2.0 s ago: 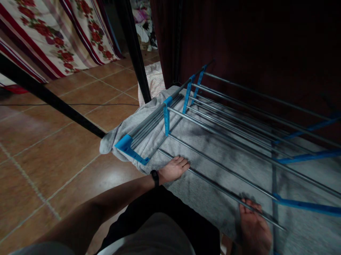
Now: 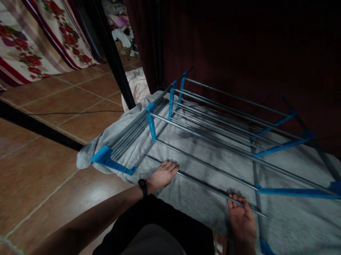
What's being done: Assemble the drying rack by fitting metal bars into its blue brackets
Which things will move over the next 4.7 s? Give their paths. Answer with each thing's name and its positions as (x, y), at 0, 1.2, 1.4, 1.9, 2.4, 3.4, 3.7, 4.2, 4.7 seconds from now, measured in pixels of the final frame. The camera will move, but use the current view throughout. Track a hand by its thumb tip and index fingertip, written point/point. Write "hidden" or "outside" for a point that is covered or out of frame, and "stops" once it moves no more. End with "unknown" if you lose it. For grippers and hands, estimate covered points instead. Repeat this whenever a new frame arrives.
long silver metal bar: (201, 183) (199, 182) (198, 182) (201, 189) (203, 180) (211, 163) (213, 163) (207, 162) (203, 161)
left hand: (173, 172)/(177, 171) (172, 172)/(177, 169) (172, 176)/(173, 172) (170, 184)/(172, 177) (167, 173)/(172, 171) (179, 158)/(181, 153) (181, 157)/(182, 153) (183, 153)/(183, 153) (178, 151)/(184, 148)
right hand: (245, 201)/(243, 201) (244, 201)/(244, 200) (245, 205)/(246, 203) (249, 212)/(246, 210) (256, 199)/(251, 201) (258, 178)/(252, 180) (260, 179)/(254, 180) (239, 187)/(240, 179) (214, 167)/(206, 159)

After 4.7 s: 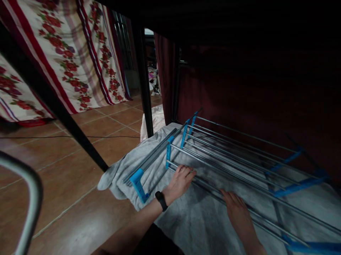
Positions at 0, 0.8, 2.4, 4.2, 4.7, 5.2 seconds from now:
long silver metal bar: (216, 193) (208, 187) (206, 187) (218, 191) (220, 195) (223, 194)
left hand: (192, 179)/(197, 176) (173, 160)/(173, 159) (166, 148)/(171, 156) (164, 157)/(166, 159) (211, 196)/(216, 195) (210, 193)/(216, 194)
right hand: (229, 202)/(219, 191) (233, 203)/(221, 192) (170, 163)/(169, 166) (199, 200)/(195, 190) outside (287, 245)/(293, 238)

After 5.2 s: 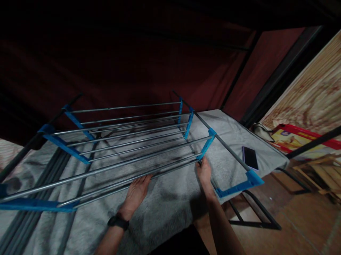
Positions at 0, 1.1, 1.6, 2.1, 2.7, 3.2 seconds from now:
long silver metal bar: (157, 172) (155, 175) (152, 176) (151, 174) (151, 175) (151, 172)
left hand: (146, 182)/(153, 177) (151, 186)/(154, 177) (130, 192)/(131, 190) (130, 192)/(131, 190) (125, 195)/(130, 187) (128, 184)/(131, 177)

